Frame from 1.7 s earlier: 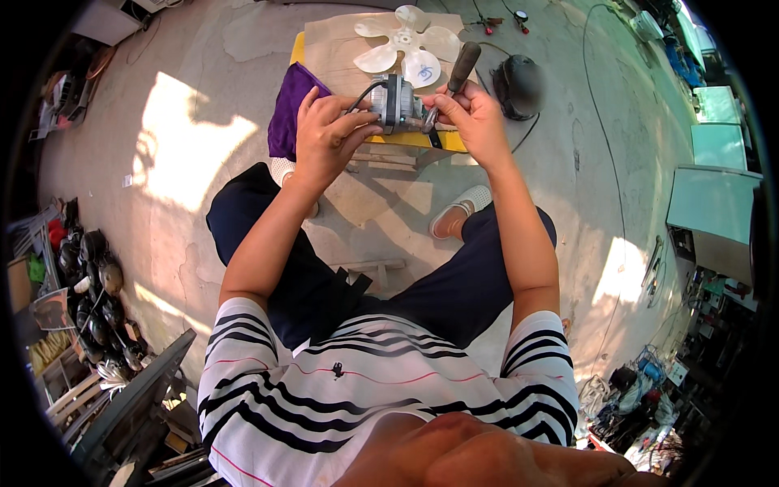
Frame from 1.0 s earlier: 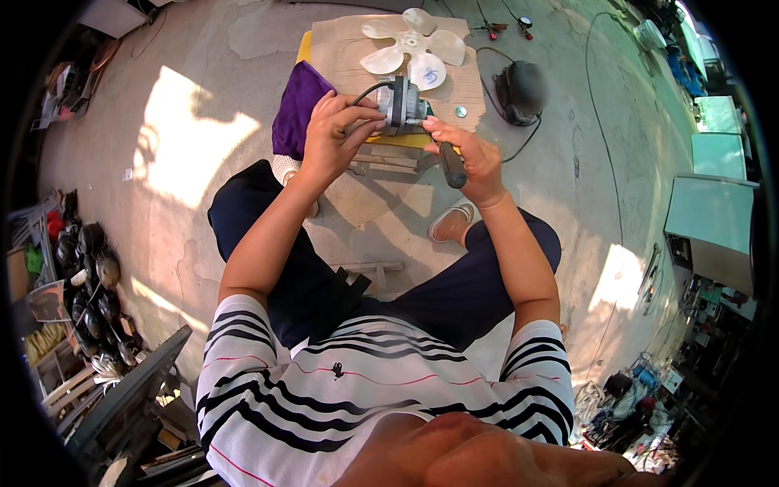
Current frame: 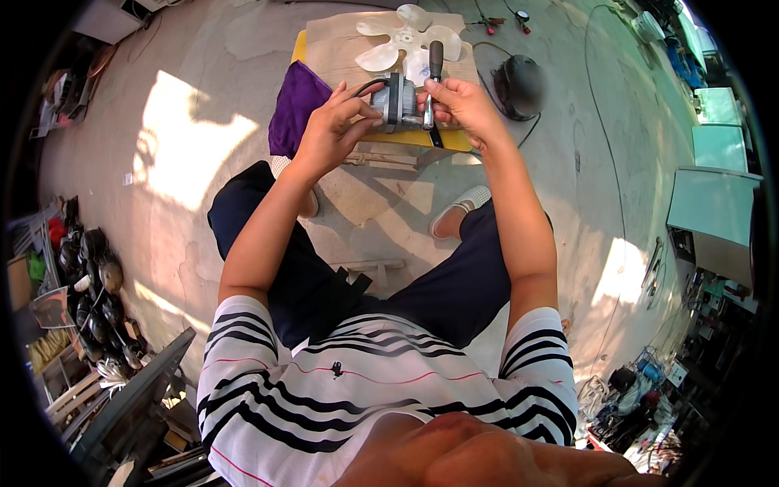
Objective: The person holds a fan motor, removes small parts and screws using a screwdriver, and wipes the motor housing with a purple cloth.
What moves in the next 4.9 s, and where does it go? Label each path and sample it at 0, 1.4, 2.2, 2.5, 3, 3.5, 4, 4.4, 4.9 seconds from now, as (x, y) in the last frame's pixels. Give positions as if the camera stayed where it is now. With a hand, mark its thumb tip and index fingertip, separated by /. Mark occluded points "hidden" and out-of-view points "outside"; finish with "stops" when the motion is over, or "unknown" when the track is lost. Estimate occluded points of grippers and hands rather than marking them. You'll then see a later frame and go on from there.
ratchet wrench with black handle: (433, 84) (456, 108) (454, 125) (451, 148) (457, 132) (454, 88) (450, 147) (452, 132) (444, 87)
right hand: (426, 83)/(423, 92) (436, 119)/(439, 103) (433, 130)/(442, 112) (427, 141)/(438, 128) (430, 132)/(441, 118) (440, 93)/(438, 93) (426, 142)/(439, 129) (429, 133)/(440, 119) (435, 88)/(433, 91)

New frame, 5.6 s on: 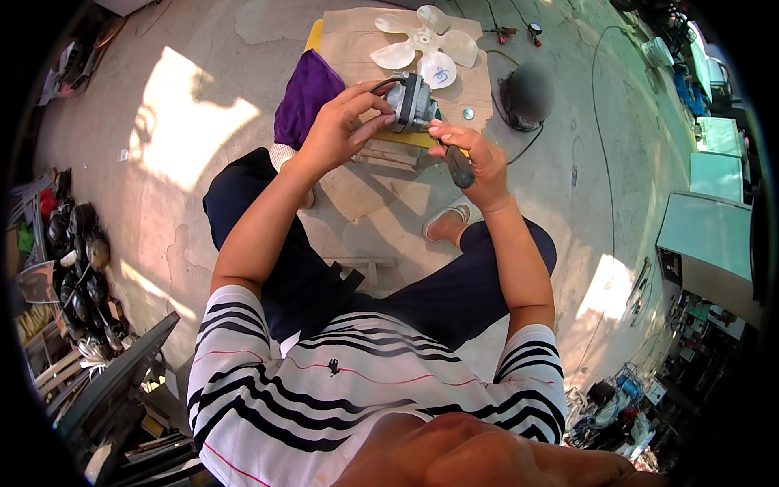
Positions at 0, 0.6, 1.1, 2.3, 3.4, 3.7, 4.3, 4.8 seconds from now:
ratchet wrench with black handle: (453, 156) (466, 95) (471, 118) (462, 146) (451, 151) (439, 173) (449, 153) (451, 95)
right hand: (434, 148)/(445, 137) (450, 101)/(450, 98) (448, 127)/(455, 116) (436, 142)/(449, 129) (438, 142)/(443, 132) (428, 156)/(435, 149) (436, 141)/(442, 132) (444, 95)/(442, 98)

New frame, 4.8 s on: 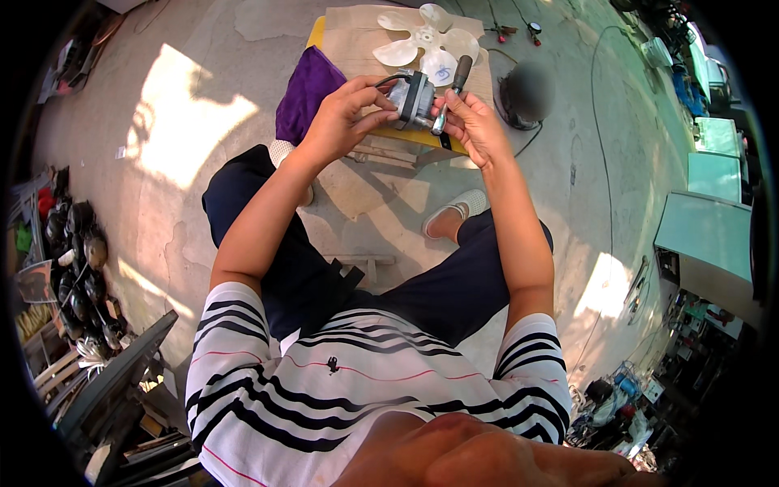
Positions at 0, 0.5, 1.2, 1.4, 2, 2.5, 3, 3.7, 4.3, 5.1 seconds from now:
ratchet wrench with black handle: (453, 94) (464, 140) (439, 169) (467, 129) (477, 115) (451, 153) (445, 170) (452, 155) (460, 99) (440, 168)
right hand: (446, 93)/(443, 96) (439, 138)/(453, 126) (426, 153)/(435, 148) (440, 131)/(452, 121) (458, 117)/(463, 109) (439, 144)/(444, 134) (433, 151)/(443, 147) (437, 143)/(441, 134) (451, 97)/(448, 98) (429, 155)/(437, 148)

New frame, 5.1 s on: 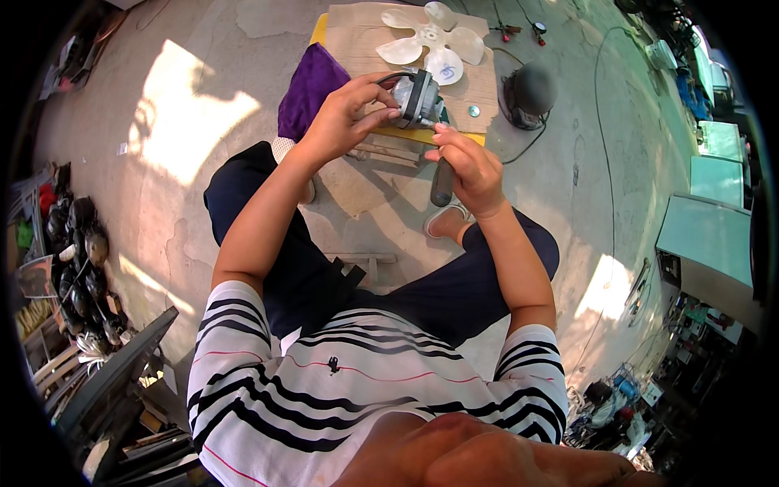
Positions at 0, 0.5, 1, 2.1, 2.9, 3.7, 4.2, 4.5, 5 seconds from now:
ratchet wrench with black handle: (443, 167) (436, 173) (447, 164) (462, 87) (452, 163) (448, 165) (447, 169) (459, 159) (473, 126)
right hand: (432, 154)/(440, 146) (431, 152)/(438, 148) (438, 144)/(440, 139) (454, 88)/(452, 89) (436, 151)/(444, 144) (441, 145)/(438, 134) (444, 142)/(437, 125) (450, 138)/(440, 122) (444, 128)/(441, 116)

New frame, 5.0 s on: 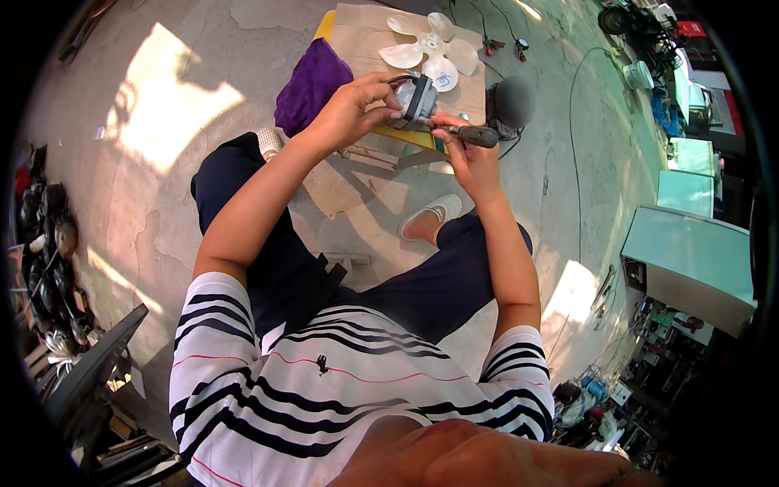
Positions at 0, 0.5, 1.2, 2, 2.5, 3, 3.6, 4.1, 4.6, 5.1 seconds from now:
grey metal fan motor: (415, 101) (415, 102) (414, 101) (408, 98) (390, 104) (387, 92) (384, 88) (388, 89) (388, 93) (396, 91)
ratchet wrench with black handle: (465, 133) (471, 101) (464, 94) (499, 108) (519, 107) (472, 119) (437, 135) (417, 153) (424, 156) (450, 150)
left hand: (396, 114)/(391, 108) (395, 115)/(391, 108) (395, 114)/(390, 109) (389, 128)/(424, 67) (384, 119)/(386, 73) (388, 83)/(385, 63) (380, 77)/(366, 58) (384, 82)/(371, 62) (380, 121)/(377, 60) (387, 117)/(394, 58)
right hand: (438, 132)/(436, 121) (442, 116)/(433, 114) (441, 108)/(433, 112) (483, 105)/(472, 101) (495, 104)/(484, 99) (450, 127)/(448, 117) (424, 127)/(426, 112) (416, 130)/(412, 118) (418, 131)/(412, 120) (434, 128)/(429, 111)

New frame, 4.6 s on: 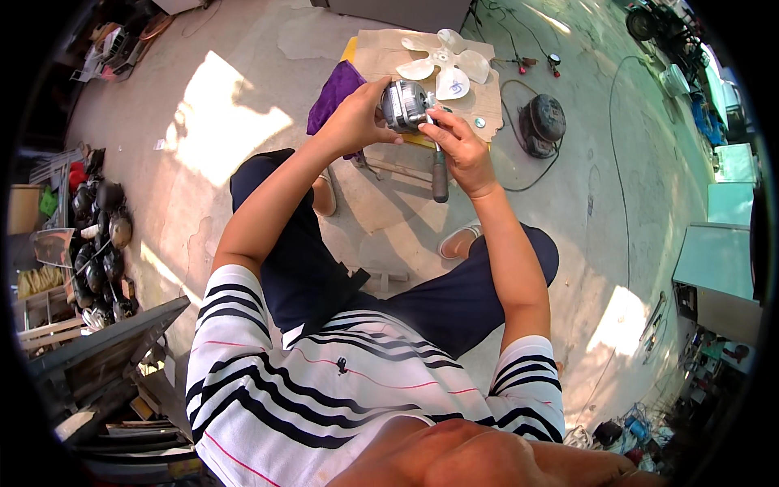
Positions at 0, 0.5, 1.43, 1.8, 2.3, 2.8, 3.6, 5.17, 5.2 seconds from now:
ratchet wrench with black handle: (438, 161) (460, 153) (461, 149) (471, 123) (473, 79) (488, 95) (463, 145) (480, 89) (477, 91)
left hand: (399, 132)/(392, 78) (403, 127)/(406, 74) (410, 119)/(401, 98) (404, 103)/(403, 99) stops
right hand: (432, 139)/(421, 126) (445, 133)/(435, 116) (454, 128)/(442, 108) (449, 116)/(447, 102) (455, 95)/(450, 96) (460, 102)/(465, 97) (445, 125)/(451, 110) (452, 100)/(458, 91) (450, 102)/(458, 93)

